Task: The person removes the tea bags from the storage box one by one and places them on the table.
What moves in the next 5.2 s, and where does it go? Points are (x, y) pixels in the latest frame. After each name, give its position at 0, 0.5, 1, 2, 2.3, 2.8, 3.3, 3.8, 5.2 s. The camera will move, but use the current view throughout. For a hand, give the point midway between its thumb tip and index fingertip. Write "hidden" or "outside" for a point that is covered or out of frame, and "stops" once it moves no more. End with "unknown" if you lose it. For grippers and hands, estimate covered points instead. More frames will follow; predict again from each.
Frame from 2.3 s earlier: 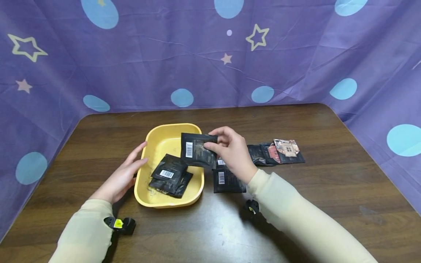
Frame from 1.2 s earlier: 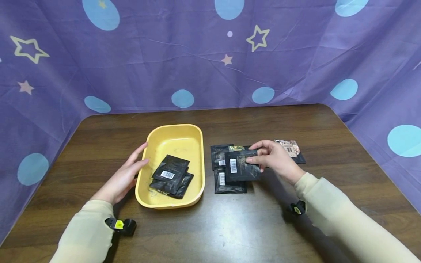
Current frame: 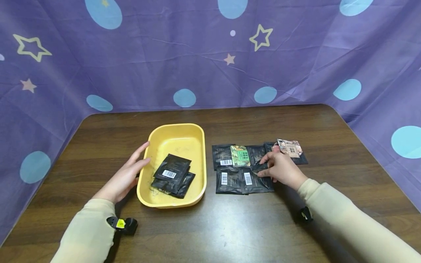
right hand: (254, 170) (254, 169) (251, 169) (229, 158) (215, 157) (193, 164) (177, 173) (170, 176) (163, 182)

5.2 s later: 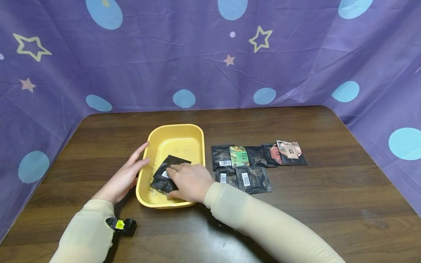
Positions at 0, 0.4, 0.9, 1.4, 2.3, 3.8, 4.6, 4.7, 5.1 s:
red and black tea bag: (168, 167) (167, 171) (166, 175) (166, 176) (165, 176) (171, 166) (179, 158) (184, 157) (201, 156)
right hand: (163, 183) (164, 185) (164, 184) (166, 183) (166, 186) (170, 171) (186, 156) (191, 154) (207, 150)

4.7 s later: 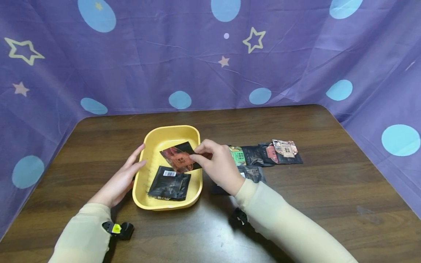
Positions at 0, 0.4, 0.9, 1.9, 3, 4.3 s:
red and black tea bag: (180, 158) (197, 157) (216, 157) (267, 168) (270, 176) (270, 175)
right hand: (187, 155) (204, 150) (221, 151) (270, 162) (270, 175) (257, 163)

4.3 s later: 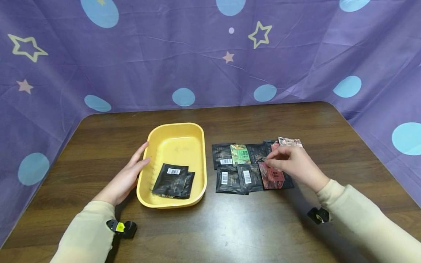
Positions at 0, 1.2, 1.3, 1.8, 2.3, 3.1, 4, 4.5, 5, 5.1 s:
right hand: (262, 162) (209, 163) (204, 165) (184, 174) (173, 181) (169, 188) (171, 187) (170, 187) (172, 182) (171, 181)

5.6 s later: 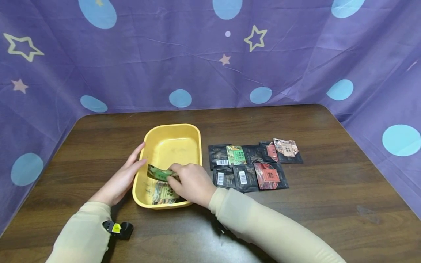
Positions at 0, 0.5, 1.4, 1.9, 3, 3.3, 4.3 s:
green and black tea bag: (162, 174) (164, 166) (192, 157) (216, 150) (257, 149) (268, 151) (291, 171)
right hand: (164, 175) (165, 168) (199, 162) (224, 158) (261, 159) (271, 161) (302, 181)

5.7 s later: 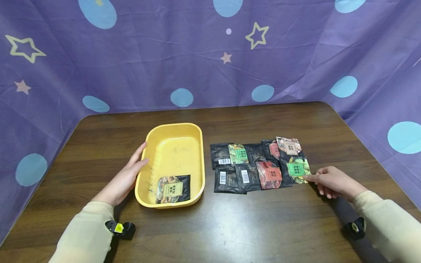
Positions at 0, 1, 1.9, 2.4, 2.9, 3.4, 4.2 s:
yellow and black tea bag: (173, 188) (173, 188) (173, 188) (173, 188) (173, 188) (165, 190) (163, 190)
right hand: (305, 182) (309, 174) (252, 157) (207, 170) (171, 194) (163, 194) (159, 191)

